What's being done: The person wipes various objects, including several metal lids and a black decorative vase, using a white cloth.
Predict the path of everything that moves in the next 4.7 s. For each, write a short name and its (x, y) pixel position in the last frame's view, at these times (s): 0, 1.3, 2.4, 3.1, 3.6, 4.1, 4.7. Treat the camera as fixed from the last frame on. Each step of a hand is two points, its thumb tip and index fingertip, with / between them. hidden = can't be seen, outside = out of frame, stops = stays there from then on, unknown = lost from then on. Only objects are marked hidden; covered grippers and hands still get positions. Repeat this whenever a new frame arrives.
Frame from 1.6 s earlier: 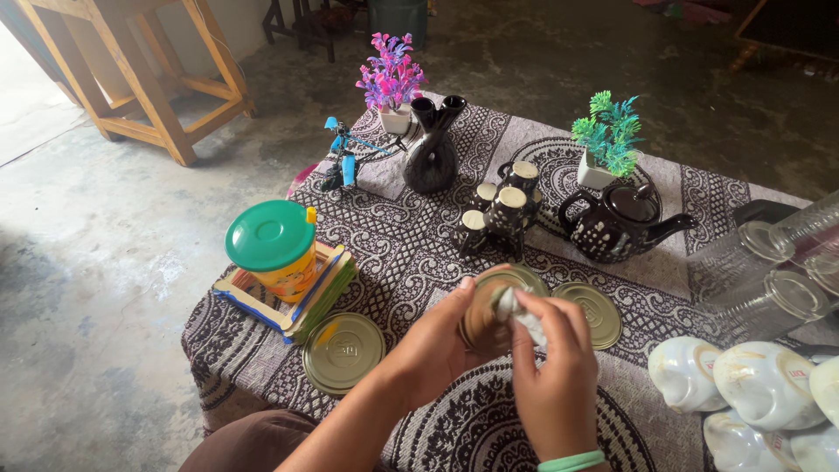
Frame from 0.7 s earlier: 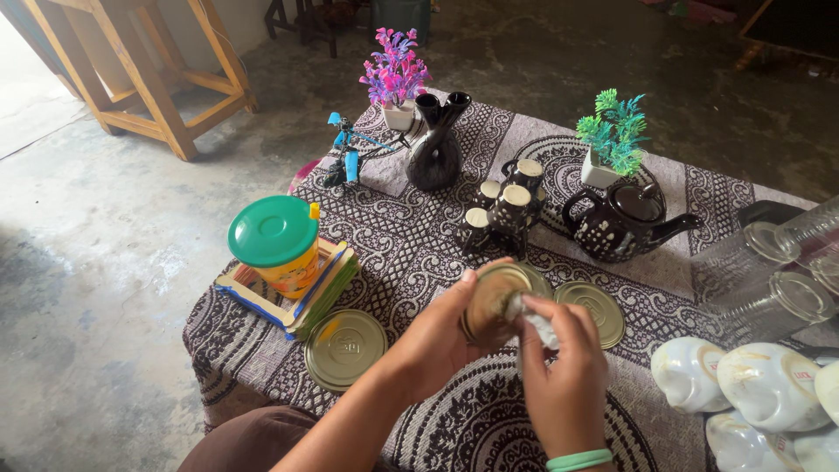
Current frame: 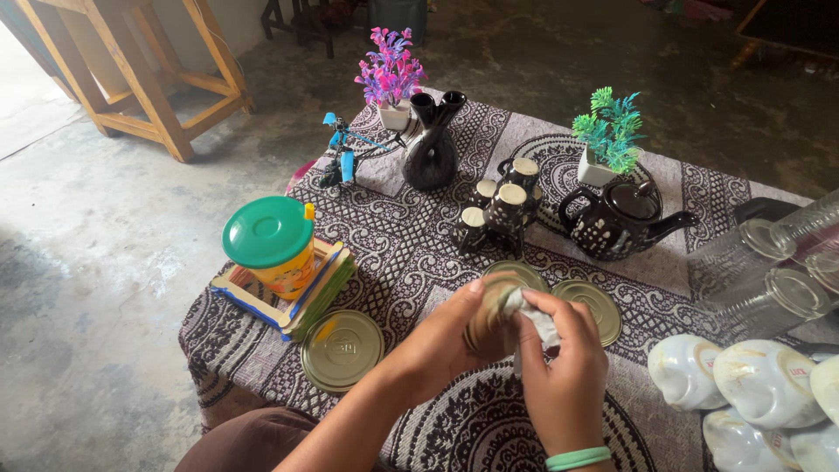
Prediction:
white cloth: (535, 319) (603, 333) (579, 340) (578, 343) (555, 328) (518, 323) (496, 333)
round gold metal lid: (494, 319) (563, 299) (584, 315) stops
round gold metal lid: (342, 349) (342, 349) (342, 349) (368, 357) (427, 343) (497, 318) (474, 329)
left hand: (472, 284)/(511, 284) (503, 330)/(508, 277) (498, 342)/(497, 284) (350, 372)/(379, 321) (422, 379)/(433, 313) (499, 301)/(502, 266) (466, 280)/(513, 297)
right hand: (522, 319)/(527, 296) (589, 325)/(609, 307) (564, 347)/(580, 327) (563, 346)/(581, 330) (541, 327)/(553, 310) (497, 321)/(501, 298) (481, 325)/(479, 302)

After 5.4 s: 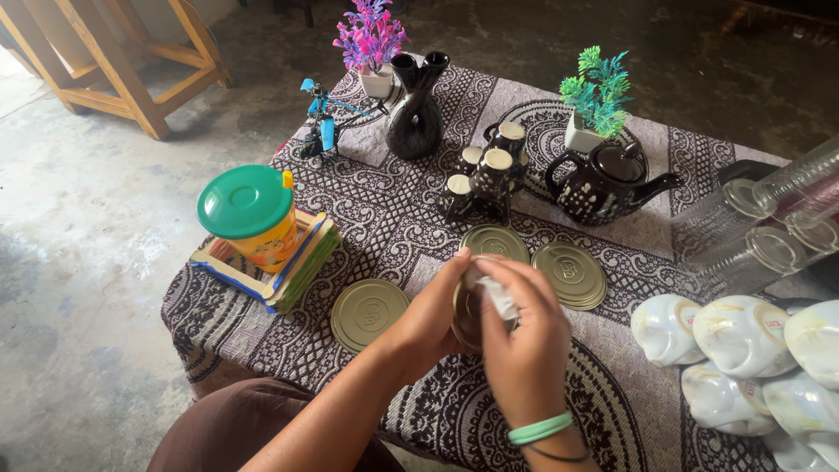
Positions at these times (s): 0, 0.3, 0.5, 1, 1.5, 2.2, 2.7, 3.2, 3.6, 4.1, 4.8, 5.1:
white cloth: (496, 295) (467, 321) (488, 301) (467, 321) (545, 287) (471, 291) (526, 271) (477, 292) (497, 261) (472, 271) (484, 268) (498, 258)
round gold metal lid: (468, 308) (468, 277) (463, 289) (446, 271) (485, 270) (475, 256) (501, 302) (469, 255) (479, 271) (453, 244) (452, 250) (466, 286)
left hand: (462, 252)/(509, 278) (444, 242)/(499, 254) (439, 241)/(492, 255) (413, 231)/(455, 242) (449, 246)/(480, 247) (439, 243)/(474, 258) (478, 267)/(512, 285) (430, 237)/(471, 255) (451, 248)/(491, 265) (413, 234)/(451, 247) (419, 237)/(452, 248) (447, 256)/(473, 268)
right hand: (486, 291)/(483, 261) (454, 318)/(454, 291) (473, 304)/(475, 279) (445, 316)/(445, 284) (515, 279)/(530, 261) (473, 310)/(464, 272) (520, 280)/(520, 256) (476, 306)/(472, 271) (481, 307)/(488, 247) (431, 325)/(442, 266) (438, 321)/(462, 262) (457, 315)/(479, 255)

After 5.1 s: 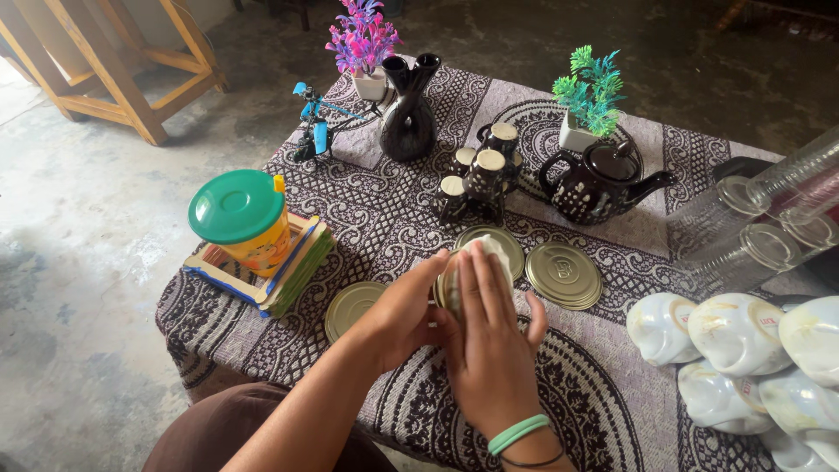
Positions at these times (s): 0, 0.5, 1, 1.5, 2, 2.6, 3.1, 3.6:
white cloth: (489, 257) (491, 262) (554, 254) (555, 261) (555, 264) (527, 294) (502, 301) (471, 299)
round gold metal lid: (459, 286) (474, 268) (528, 245) (526, 247) (525, 250) (526, 261) stops
round gold metal lid: (355, 313) (355, 313) (355, 313) (355, 313) (355, 313) (384, 321) (402, 317) (465, 281)
left hand: (439, 255)/(467, 268) (442, 252)/(469, 252) (504, 262)/(495, 219) (507, 270)/(501, 226) (504, 283)/(503, 233) (391, 370)/(380, 284) (411, 361)/(401, 272) (461, 252)/(487, 244)
right hand: (449, 315)/(470, 254) (463, 303)/(493, 242) (520, 282)/(554, 232) (515, 286)/(548, 240) (525, 283)/(549, 242) (522, 297)/(518, 269) (493, 310)/(493, 291) (459, 300)/(458, 292)

